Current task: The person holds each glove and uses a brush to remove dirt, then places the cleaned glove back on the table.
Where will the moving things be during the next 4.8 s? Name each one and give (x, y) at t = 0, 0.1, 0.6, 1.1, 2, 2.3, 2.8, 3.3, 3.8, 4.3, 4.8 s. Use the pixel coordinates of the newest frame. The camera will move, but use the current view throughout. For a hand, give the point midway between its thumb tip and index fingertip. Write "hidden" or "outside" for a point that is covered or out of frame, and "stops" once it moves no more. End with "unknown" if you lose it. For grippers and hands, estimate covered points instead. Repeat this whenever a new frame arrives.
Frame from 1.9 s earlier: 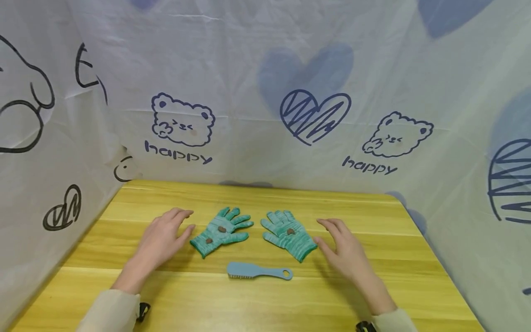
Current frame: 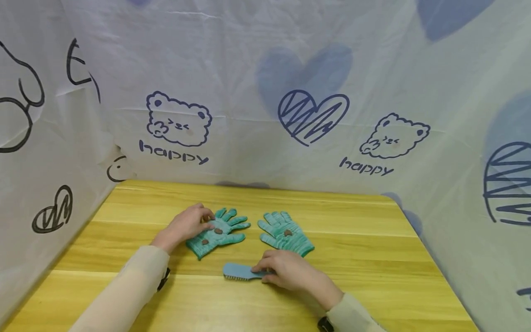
green knit glove: (217, 232) (217, 232) (217, 233) (214, 232) (217, 234) (219, 234) (221, 231) (225, 221) (229, 218) stops
light blue brush: (253, 272) (253, 272) (252, 273) (253, 269) (255, 263) (258, 258) (261, 235) (261, 216) (254, 215) (250, 218) (250, 218)
small brown dirt clump: (218, 231) (218, 231) (217, 231) (216, 231) (218, 229) (219, 231) (222, 226) (225, 215) (230, 211) hidden hidden
small brown dirt clump: (205, 242) (205, 242) (205, 242) (203, 243) (210, 244) (213, 246) (217, 242) (223, 233) (229, 228) stops
left hand: (216, 220) (216, 220) (216, 219) (211, 218) (210, 219) (210, 222) (210, 218) (212, 210) (218, 210) (223, 209) (226, 210)
right hand: (255, 270) (255, 270) (255, 269) (254, 264) (254, 258) (257, 252) (263, 232) (264, 218) (255, 217) stops

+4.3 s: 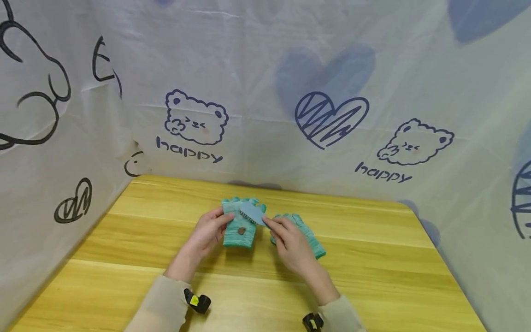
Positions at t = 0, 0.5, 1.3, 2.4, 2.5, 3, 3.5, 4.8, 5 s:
light blue brush: (262, 219) (263, 220) (264, 219) (263, 219) (263, 220) (266, 219) (272, 210) stops
right hand: (265, 221) (265, 221) (267, 220) (266, 220) (265, 222) (268, 220) (274, 214) stops

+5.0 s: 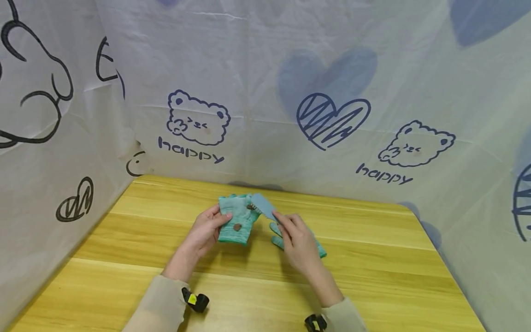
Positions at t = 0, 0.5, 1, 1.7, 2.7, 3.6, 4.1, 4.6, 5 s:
light blue brush: (272, 213) (276, 219) (267, 218) (275, 219) (266, 219) (260, 225) (263, 224) (267, 219) (264, 224)
small brown dirt clump: (251, 207) (257, 211) (262, 239) stops
small brown dirt clump: (237, 227) (237, 227) (237, 228) (238, 227) (242, 226) hidden hidden (247, 214) (258, 222)
right hand: (274, 216) (278, 219) (269, 219) (276, 219) (269, 221) (262, 226) stops

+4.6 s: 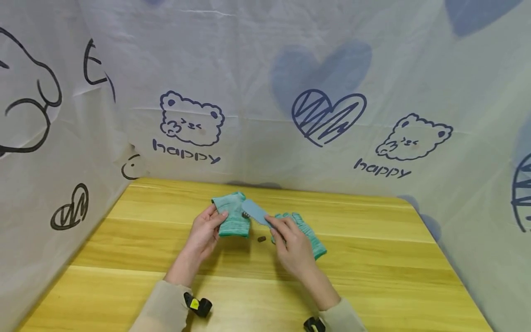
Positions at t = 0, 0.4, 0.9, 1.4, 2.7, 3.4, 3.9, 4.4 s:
light blue brush: (265, 219) (262, 223) (271, 219) (254, 227) (254, 227) (260, 222) (268, 217) (277, 208)
small brown dirt clump: (245, 215) (257, 222) (271, 231) stops
right hand: (266, 221) (264, 224) (271, 220) (257, 228) (256, 228) (263, 223) (270, 218) (274, 216)

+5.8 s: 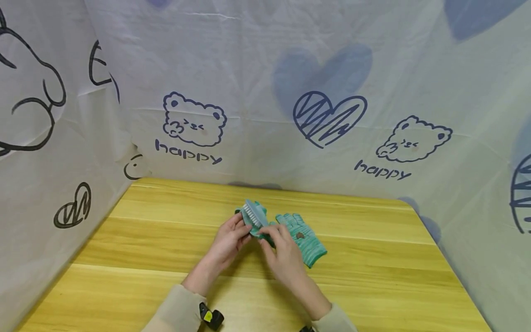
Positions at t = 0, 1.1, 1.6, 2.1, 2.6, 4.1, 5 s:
green knit glove: (255, 221) (272, 225) (282, 220) (279, 220) (262, 213) (249, 217) (249, 217)
light blue brush: (263, 224) (286, 210) (295, 205) (292, 206) (285, 213) (262, 224) (273, 214)
left hand: (249, 215) (257, 216) (261, 222) (268, 228) (255, 217) (244, 213) (244, 213)
right hand: (257, 233) (281, 215) (290, 211) (288, 212) (279, 219) (263, 225) (273, 217)

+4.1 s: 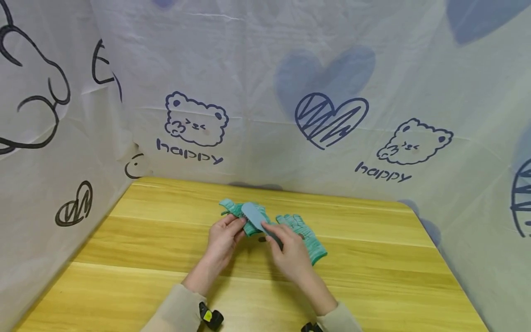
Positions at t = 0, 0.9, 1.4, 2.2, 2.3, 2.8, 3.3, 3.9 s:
light blue brush: (262, 225) (274, 215) (264, 223) (267, 220) (269, 220) (270, 221) (274, 219) (282, 215)
right hand: (263, 226) (273, 218) (265, 224) (269, 222) (270, 222) (271, 222) (275, 221) (281, 216)

